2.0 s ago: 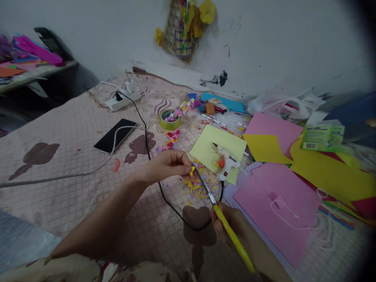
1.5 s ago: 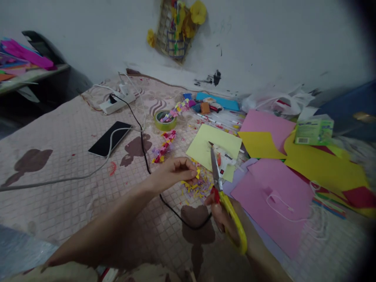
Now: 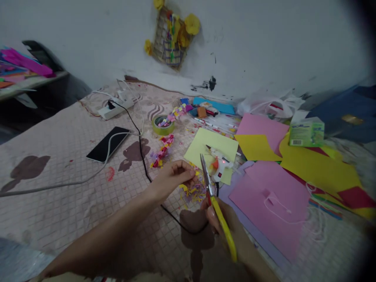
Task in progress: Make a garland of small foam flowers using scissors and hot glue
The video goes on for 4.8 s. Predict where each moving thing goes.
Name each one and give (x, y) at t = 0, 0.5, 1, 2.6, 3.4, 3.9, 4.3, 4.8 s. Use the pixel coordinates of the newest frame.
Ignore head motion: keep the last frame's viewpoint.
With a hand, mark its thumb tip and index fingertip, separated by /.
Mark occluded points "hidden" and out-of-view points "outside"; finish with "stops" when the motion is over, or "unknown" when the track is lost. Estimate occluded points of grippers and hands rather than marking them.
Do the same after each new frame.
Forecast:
scissors with yellow and red handles: (211, 197) (207, 200) (207, 199) (213, 198) (218, 192) (219, 189) stops
small yellow foam piece: (197, 173) (193, 168) (193, 167) (187, 170) hidden hidden hidden hidden
left hand: (198, 172)/(194, 175) (194, 166)/(190, 170) (193, 167)/(190, 170) (187, 169)/(183, 172) (181, 186)/(181, 186) (186, 181)/(186, 183) (183, 186)/(189, 188) (185, 185)/(188, 189)
right hand: (206, 206)/(208, 216) (201, 211)/(206, 220) (202, 211)/(207, 221) (210, 206)/(210, 218) (216, 204)/(213, 211) unknown

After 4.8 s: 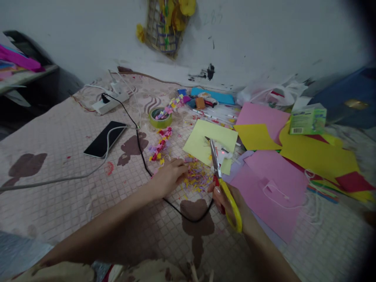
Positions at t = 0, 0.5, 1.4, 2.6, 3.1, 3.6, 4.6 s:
scissors with yellow and red handles: (219, 177) (217, 169) (220, 170) (229, 172) (226, 174) (215, 180) (208, 186)
small yellow foam piece: hidden (197, 175) (203, 182) (204, 174) (207, 181) (197, 161) (193, 154)
left hand: (185, 176)/(187, 180) (198, 176)/(196, 172) (206, 178)/(200, 182) (203, 176)/(200, 177) (210, 185)/(204, 184) (198, 162)/(193, 166) (194, 153)/(191, 157)
right hand: (213, 186)/(213, 195) (202, 182)/(203, 184) (205, 180)/(207, 187) (211, 181)/(207, 185) (207, 184)/(207, 188) (208, 190)/(209, 199) (201, 198)/(207, 205)

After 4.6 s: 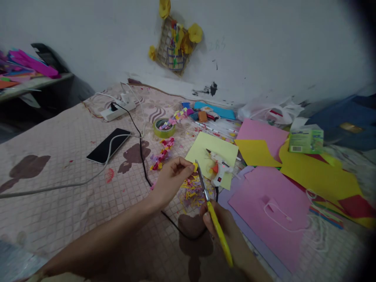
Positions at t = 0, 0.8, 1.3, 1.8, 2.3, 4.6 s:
small yellow foam piece: (195, 167) (195, 167) (195, 167) (195, 167) (195, 167) (199, 175)
left hand: (196, 166)/(193, 170) (195, 167)/(192, 170) (195, 166)/(193, 170) (195, 166)/(193, 170) (195, 167)/(192, 170) (200, 176)/(196, 176)

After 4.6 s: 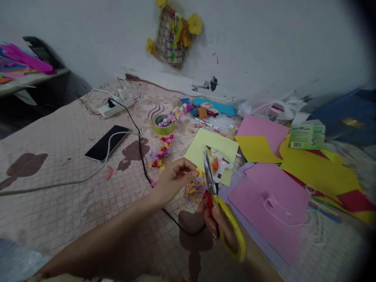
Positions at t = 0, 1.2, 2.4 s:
scissors with yellow and red handles: (213, 194) (225, 191) (207, 199)
small yellow foam piece: (199, 172) (206, 195) (193, 167)
left hand: (200, 173)/(196, 173) (210, 193)/(202, 196) (195, 166)/(191, 169)
right hand: (211, 204)/(204, 216) (210, 200)/(212, 210) (200, 213)/(208, 221)

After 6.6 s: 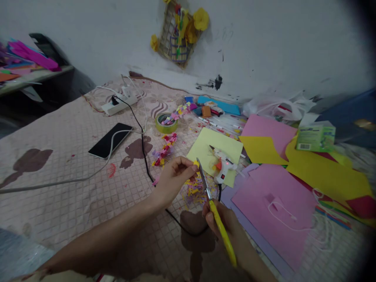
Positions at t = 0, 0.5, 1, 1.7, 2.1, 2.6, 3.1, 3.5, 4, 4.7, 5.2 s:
scissors with yellow and red handles: (210, 200) (218, 194) (219, 192) (224, 192) (234, 191) (217, 198) (213, 201) stops
small yellow foam piece: (196, 164) (200, 170) (205, 177) (208, 204) (212, 197) (195, 166) stops
left hand: (198, 166)/(195, 169) (203, 173)/(197, 175) (206, 180)/(201, 180) (210, 203)/(208, 204) (217, 201)/(208, 200) (197, 168)/(193, 171) (197, 168)/(192, 170) (196, 168)/(193, 170) (197, 169)/(192, 171) (194, 167)/(191, 169) (195, 166)/(191, 169)
right hand: (204, 211)/(212, 223) (210, 205)/(210, 213) (214, 203)/(215, 215) (211, 206)/(213, 209) (214, 199)/(216, 205) (212, 211)/(218, 219) (208, 216)/(214, 222) (208, 215)/(216, 223) (208, 215)/(217, 225) (208, 217)/(215, 225) (207, 217)/(214, 224)

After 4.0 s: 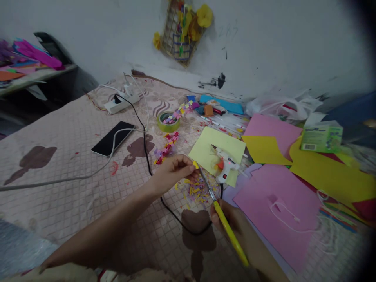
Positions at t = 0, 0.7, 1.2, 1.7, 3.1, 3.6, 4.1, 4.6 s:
right hand: (210, 214)/(219, 225) (210, 217)/(217, 224) (209, 217)/(216, 224) (209, 217)/(214, 222) stops

